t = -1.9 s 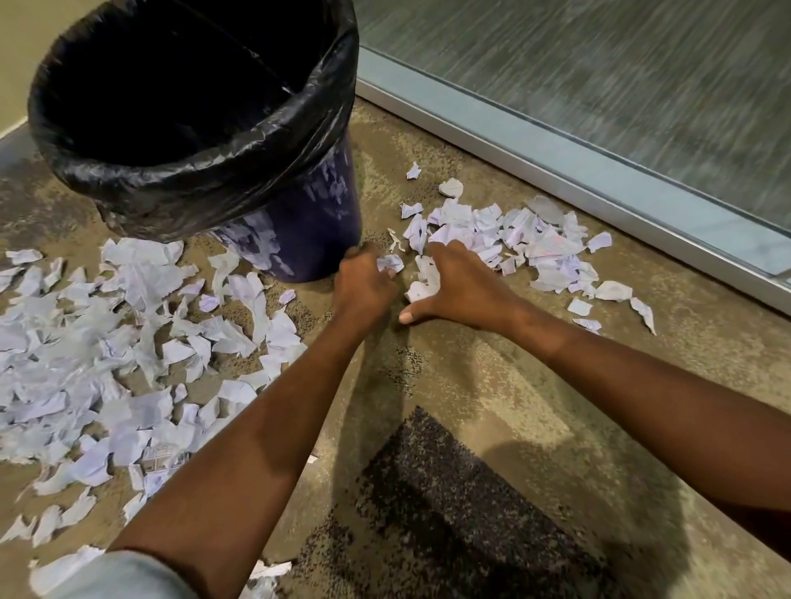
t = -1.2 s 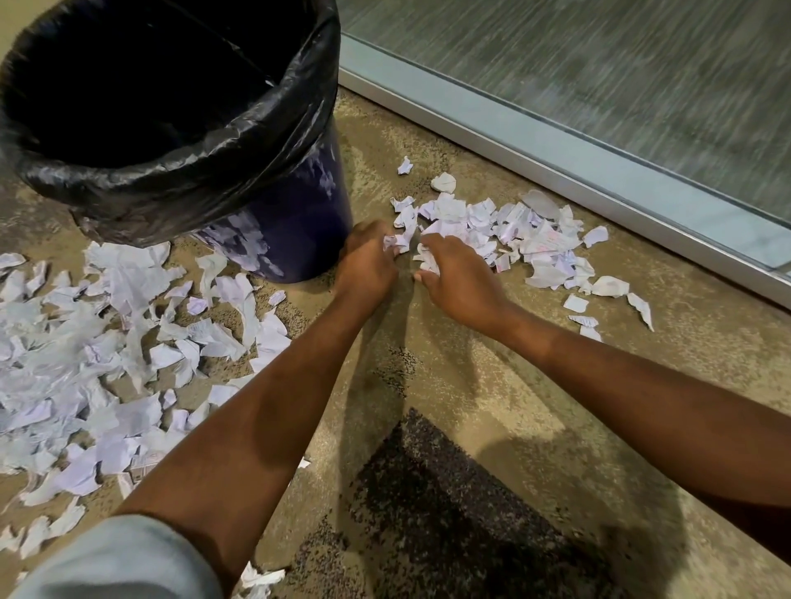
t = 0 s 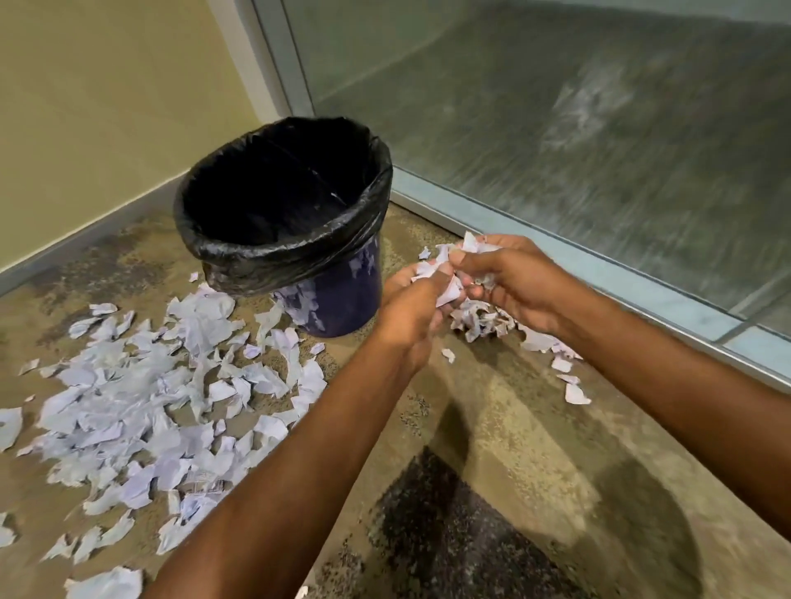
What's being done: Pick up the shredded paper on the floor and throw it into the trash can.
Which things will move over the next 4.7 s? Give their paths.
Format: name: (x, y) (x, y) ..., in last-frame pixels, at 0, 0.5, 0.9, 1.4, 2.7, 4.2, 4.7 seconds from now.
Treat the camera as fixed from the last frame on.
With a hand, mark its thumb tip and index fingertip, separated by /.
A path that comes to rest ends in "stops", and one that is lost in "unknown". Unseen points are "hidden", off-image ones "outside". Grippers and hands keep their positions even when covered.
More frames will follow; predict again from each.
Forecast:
handful of torn white paper: (450, 269) (303, 94) (252, 153) hidden hidden hidden hidden
handful of torn white paper: hidden hidden hidden (508, 330) (508, 330) (506, 323) (501, 346)
left hand: (449, 269)/(447, 270) (299, 94)/(295, 87) (228, 152)/(239, 144) (244, 127)/(262, 142) (441, 352)/(447, 358) (461, 326)/(461, 320) (496, 346)/(494, 341)
right hand: (452, 261)/(450, 256) (305, 88)/(294, 81) (252, 149)/(244, 151) (291, 146)/(305, 150) (570, 393)/(558, 380) (564, 355)/(560, 341) (512, 367)/(508, 344)

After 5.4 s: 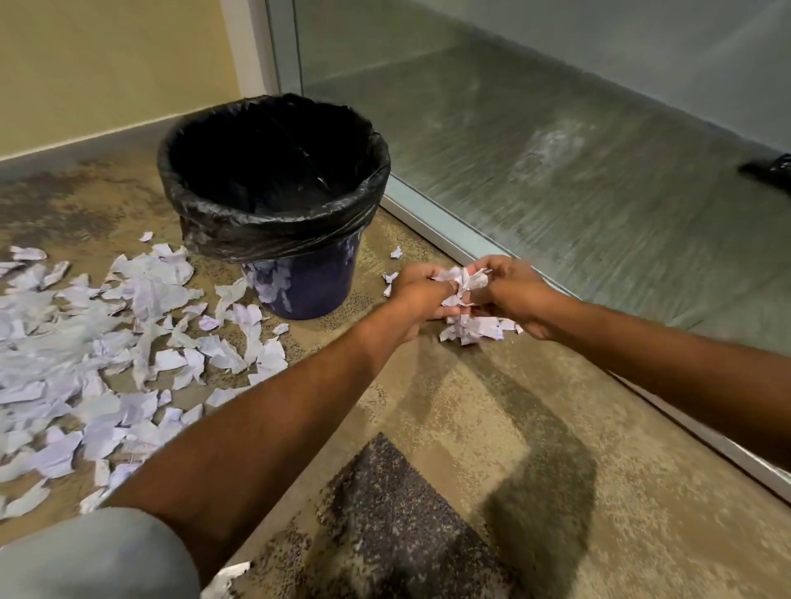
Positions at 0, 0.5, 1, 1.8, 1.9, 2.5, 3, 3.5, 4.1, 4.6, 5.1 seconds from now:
handful of torn white paper: (461, 285) (378, 99) (287, 156) hidden hidden hidden hidden hidden hidden hidden hidden
handful of torn white paper: (476, 327) (476, 327) (476, 327) (476, 327) (476, 327) (477, 311) (479, 306) (448, 302) (446, 306) (463, 265) (438, 135)
left hand: (457, 290)/(454, 284) (379, 114)/(374, 108) (284, 154)/(291, 118) (465, 207)/(470, 210) (458, 249)/(465, 249) (480, 340)/(485, 309) (465, 318)/(470, 308) (431, 305)/(424, 282) (433, 312)/(435, 305) (451, 269)/(453, 262) (421, 147)/(423, 130)
right hand: (466, 305)/(465, 279) (391, 137)/(384, 96) (305, 157)/(298, 112) (504, 239)/(502, 227) (513, 268)/(510, 256) (504, 334)/(504, 321) (502, 326)/(503, 301) (460, 328)/(464, 304) (454, 318)/(455, 304) (468, 282)/(470, 263) (438, 172)/(441, 140)

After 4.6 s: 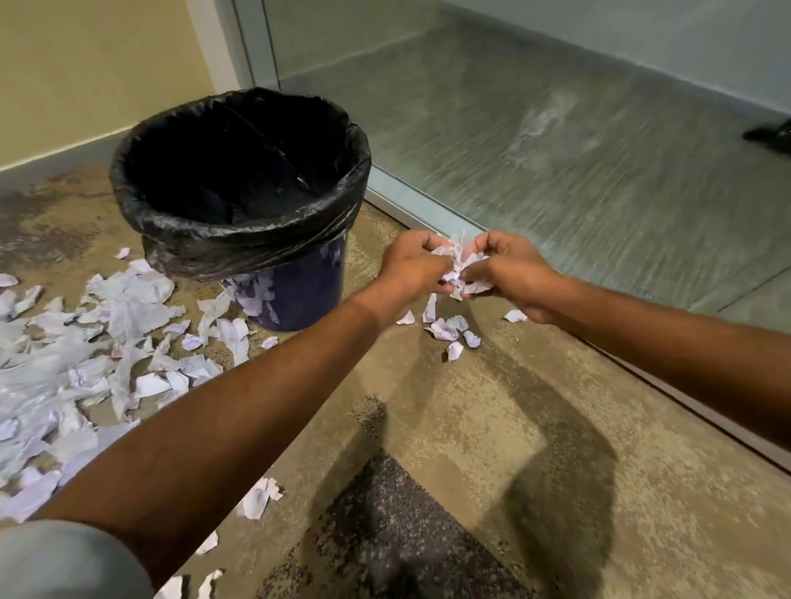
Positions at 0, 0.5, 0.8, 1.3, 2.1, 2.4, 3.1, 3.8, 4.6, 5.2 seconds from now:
handful of torn white paper: (459, 264) (419, 122) (309, 94) (247, 179) hidden hidden hidden hidden hidden hidden
handful of torn white paper: (450, 329) (450, 329) (450, 329) (450, 329) (450, 329) (450, 329) (450, 329) (446, 320) (423, 292) (414, 291)
left hand: (447, 268)/(447, 261) (399, 136)/(400, 117) (290, 108)/(284, 84) (210, 135)/(203, 113) (221, 105)/(229, 107) (251, 78)/(261, 74) (417, 283)/(426, 269) (407, 313)/(400, 288) (398, 313)/(405, 304) (395, 303)/(397, 289)
right hand: (466, 282)/(466, 261) (421, 164)/(423, 126) (320, 135)/(321, 100) (229, 114)/(247, 94) (296, 147)/(310, 171) (364, 133)/(375, 178) (516, 312)/(512, 304) (474, 324)/(486, 324) (419, 315)/(436, 260) (410, 297)/(415, 277)

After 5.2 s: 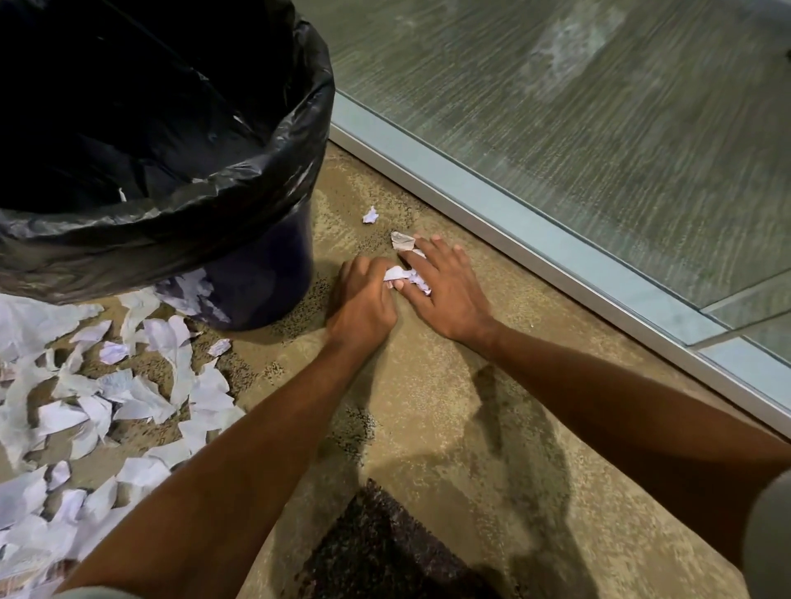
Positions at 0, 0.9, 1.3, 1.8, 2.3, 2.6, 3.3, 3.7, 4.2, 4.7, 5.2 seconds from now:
handful of torn white paper: (407, 270) (415, 262) (413, 271) (407, 296) (399, 302) (401, 304) outside (93, 61) hidden hidden hidden
left hand: (382, 287)/(384, 268) (398, 253)/(399, 231) (409, 279)/(399, 252) (384, 305)/(382, 282) (381, 303)/(387, 306) (382, 313)/(392, 307) (246, 23)/(289, 9) outside/(29, 3) outside (433, 235)/(437, 243) (398, 310)/(396, 308)
right hand: (401, 279)/(406, 249) (411, 276)/(417, 246) (415, 286)/(415, 260) (420, 308)/(414, 292) (405, 303)/(404, 311) (392, 313)/(402, 311) (279, 18)/outside outside/(108, 6) outside (528, 253)/(541, 255) (550, 328)/(544, 327)

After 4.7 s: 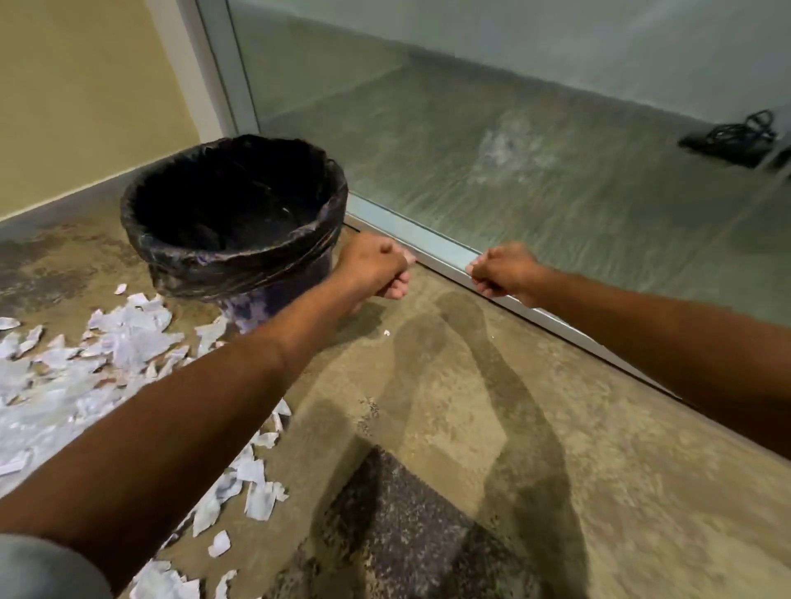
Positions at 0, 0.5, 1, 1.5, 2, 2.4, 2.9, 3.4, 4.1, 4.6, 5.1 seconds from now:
tiny white paper scrap: (386, 332) (386, 332) (389, 332) (392, 326) (406, 196) (231, 167) hidden hidden hidden hidden hidden
left hand: (406, 262)/(408, 266) (392, 326)/(391, 326) (386, 328)/(385, 332) (397, 330)/(390, 334) (402, 201)/(398, 204) (223, 170)/(227, 176) (174, 186)/(179, 191) (75, 242)/(73, 245) outside/(161, 555) outside/(174, 581) outside
right hand: (471, 277)/(477, 275) (504, 335)/(500, 336) (503, 336)/(498, 339) (482, 334)/(493, 334) (429, 208)/(428, 208) (297, 145)/(296, 155) (258, 158)/(256, 172) (132, 246)/(133, 253) (202, 543)/(198, 548) outside outside

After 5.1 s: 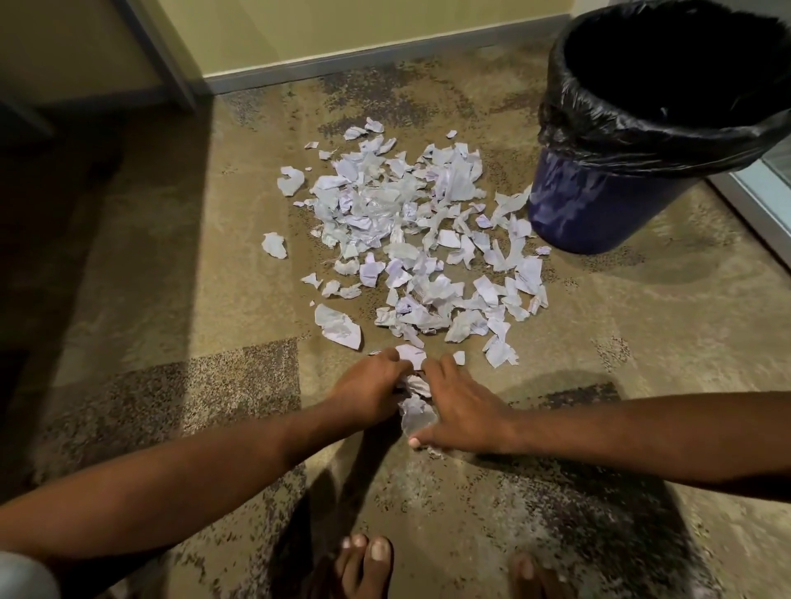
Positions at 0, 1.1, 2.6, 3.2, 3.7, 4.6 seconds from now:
handful of torn white paper: (417, 398) (432, 354) (684, 30) hidden hidden hidden
handful of torn white paper: (439, 311) (439, 311) (439, 311) (439, 311) (439, 311) (456, 306)
left hand: (398, 391)/(400, 382) (427, 365)/(416, 357) (667, 57)/(655, 14) (595, 38)/(614, 25) (430, 306)/(425, 290) (424, 328)/(429, 261)
right hand: (412, 441)/(424, 376) (446, 384)/(440, 351) (672, 68)/(687, 34) (664, 51)/(675, 36) (496, 342)/(495, 318) (477, 325)/(477, 287)

